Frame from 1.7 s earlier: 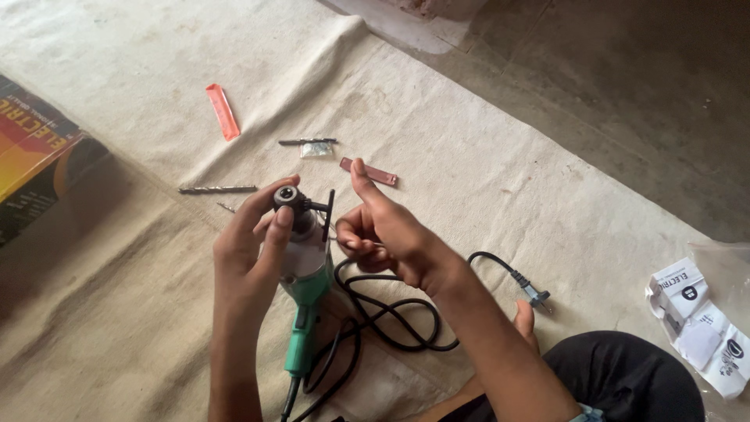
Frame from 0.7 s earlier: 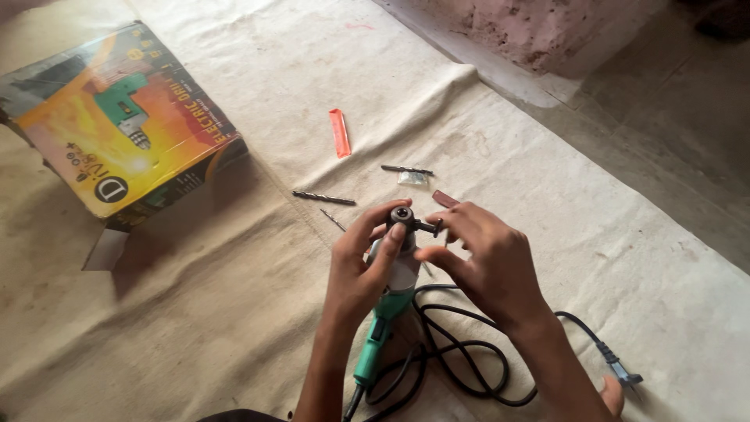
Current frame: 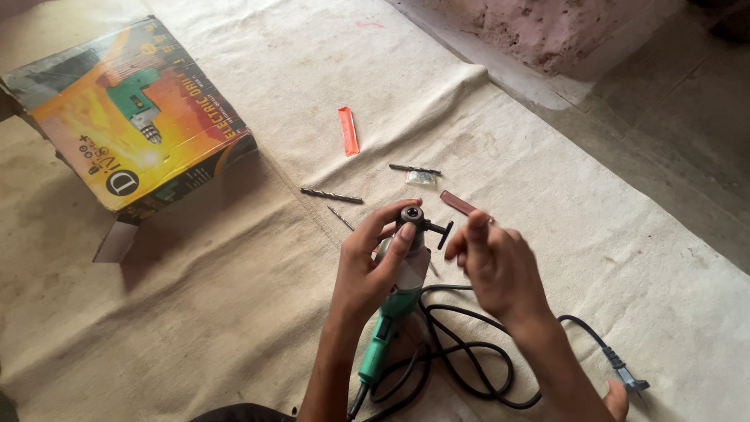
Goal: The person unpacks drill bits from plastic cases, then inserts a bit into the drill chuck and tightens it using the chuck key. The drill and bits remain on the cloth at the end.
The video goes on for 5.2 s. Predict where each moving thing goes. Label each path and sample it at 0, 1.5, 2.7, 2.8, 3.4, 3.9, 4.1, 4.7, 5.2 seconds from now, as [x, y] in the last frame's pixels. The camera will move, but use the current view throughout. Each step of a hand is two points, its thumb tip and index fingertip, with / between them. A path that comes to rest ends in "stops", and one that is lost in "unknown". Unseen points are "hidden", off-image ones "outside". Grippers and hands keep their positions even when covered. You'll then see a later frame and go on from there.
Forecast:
black T-shaped chuck key: [442, 231] [444, 236] [431, 227] [430, 230] [433, 228] [446, 242] [437, 238] [430, 231] [426, 228]
left hand: [412, 230]/[416, 204] [413, 230]/[416, 203] [406, 228]/[409, 203] [402, 227]/[407, 203] [398, 224]/[409, 204] [411, 230]/[418, 205] [404, 227]/[413, 202] [395, 223]/[405, 201] [391, 222]/[401, 200]
right hand: [469, 217]/[455, 265] [460, 216]/[438, 284] [430, 242]/[441, 226] [455, 226]/[448, 242] [435, 233]/[440, 247] [431, 233]/[444, 256] [436, 240]/[444, 247] [443, 218]/[427, 256] [426, 245]/[439, 220]

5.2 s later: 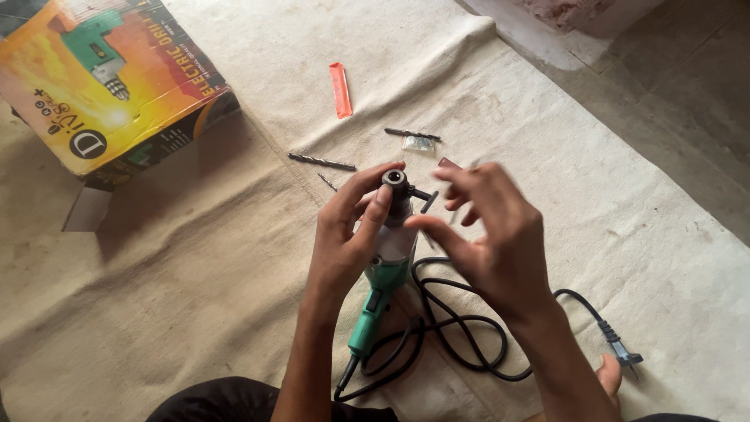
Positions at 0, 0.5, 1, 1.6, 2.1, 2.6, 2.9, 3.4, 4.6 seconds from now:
thin metal drill bit: hidden hidden hidden hidden hidden hidden hidden [444, 248] [470, 241]
right hand: [425, 216]/[440, 189] [415, 213]/[431, 198] [561, 205]/[557, 202] [593, 321]/[593, 335] [591, 339]/[589, 357] [592, 336]/[589, 357] [591, 312]/[586, 334] [441, 196]/[414, 240] [476, 189]/[450, 237]

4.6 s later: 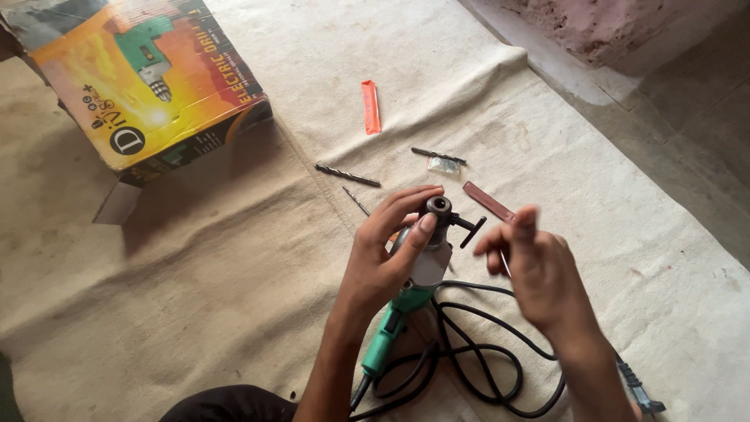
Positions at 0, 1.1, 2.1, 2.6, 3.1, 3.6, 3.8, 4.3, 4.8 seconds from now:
green electric drill: [410, 293] [414, 292] [420, 285] [428, 284] [428, 288] [437, 286] [439, 286] [440, 289] [430, 289]
black T-shaped chuck key: [469, 227] [469, 228] [465, 219] [466, 222] [469, 225] [472, 227] [474, 228] [488, 227] [485, 226]
left hand: [430, 219]/[440, 192] [433, 224]/[442, 192] [431, 216]/[438, 187] [438, 216]/[445, 187] [444, 225]/[450, 193] [442, 219]/[446, 191] [444, 220]/[449, 192] [450, 229]/[456, 195] [446, 230]/[453, 197]
right hand: [518, 213]/[481, 258] [458, 235]/[466, 242] [473, 227]/[482, 223] [487, 208]/[463, 237] [483, 207]/[483, 270] [486, 230]/[494, 268] [523, 213]/[478, 295] [518, 202]/[469, 270] [471, 222]/[461, 252]

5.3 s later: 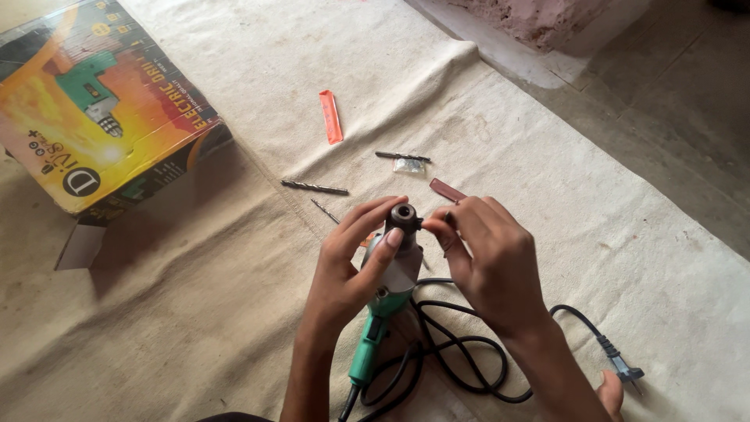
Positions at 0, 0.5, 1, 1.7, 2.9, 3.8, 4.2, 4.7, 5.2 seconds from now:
black T-shaped chuck key: [431, 225] [430, 229] [427, 233] [423, 231] [432, 231] [435, 222] [443, 202] [447, 221] [431, 229]
thin metal drill bit: hidden [445, 277] [448, 268] [459, 267] [460, 268] [452, 248] [451, 231] [458, 241] hidden
right hand: [424, 224]/[439, 224] [464, 207]/[434, 264] [437, 220]/[433, 261] [461, 203]/[441, 258] [441, 207]/[437, 252] [446, 205]/[430, 225] [459, 204]/[438, 201] [445, 221]/[438, 220] [421, 231]/[423, 238]

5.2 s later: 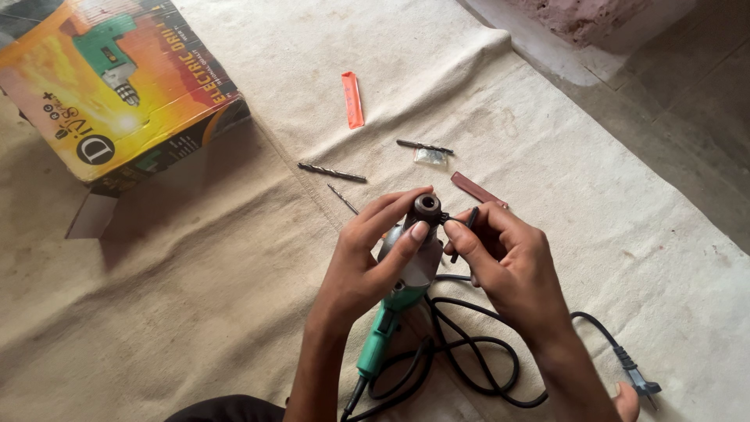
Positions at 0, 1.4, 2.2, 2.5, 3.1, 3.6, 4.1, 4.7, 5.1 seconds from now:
green electric drill: [405, 292] [394, 285] [403, 292] [398, 300] [396, 304] [399, 292] stops
black T-shaped chuck key: [462, 226] [475, 205] [485, 163] [469, 171] [476, 174] [467, 195] [443, 214] stops
thin metal drill bit: hidden [487, 223] [471, 206] [465, 206] [463, 191] [406, 159] [395, 169] [405, 173] [406, 171]
left hand: [421, 231]/[426, 190] [390, 210]/[397, 182] [433, 227]/[420, 191] [442, 235]/[439, 201] [442, 248]/[459, 202] [415, 228]/[428, 191] [414, 230]/[419, 194] [429, 241]/[421, 192] [431, 243]/[420, 188]
right hand: [452, 227]/[451, 235] [491, 201]/[472, 198] [486, 182]/[486, 159] [471, 184]/[480, 151] [488, 177]/[485, 160] [481, 206]/[473, 198] [446, 227]/[442, 211] [442, 225]/[442, 210] [441, 209]/[452, 185]

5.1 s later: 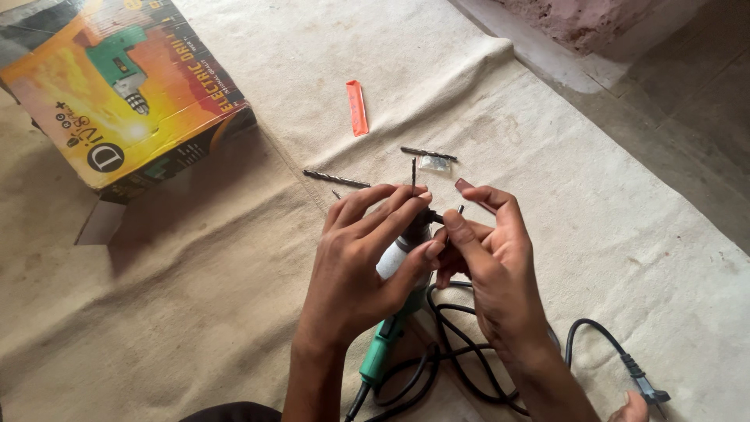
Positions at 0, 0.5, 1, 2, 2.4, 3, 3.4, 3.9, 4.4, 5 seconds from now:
left hand: [439, 248]/[428, 194] [437, 251]/[423, 196] [441, 253]/[423, 194] [437, 244]/[420, 193] [439, 249]/[427, 191] [439, 249]/[423, 193] [439, 246]/[426, 196] [438, 247]/[426, 196] [435, 244]/[424, 197] [426, 234]/[424, 197]
right hand: [449, 214]/[460, 190] [447, 242]/[444, 210] [458, 213]/[446, 226] [465, 211]/[468, 192] [447, 221]/[442, 259] [440, 231]/[449, 219] [462, 206]/[462, 236] [442, 222]/[446, 251] [461, 233]/[467, 200] [466, 221]/[469, 198]

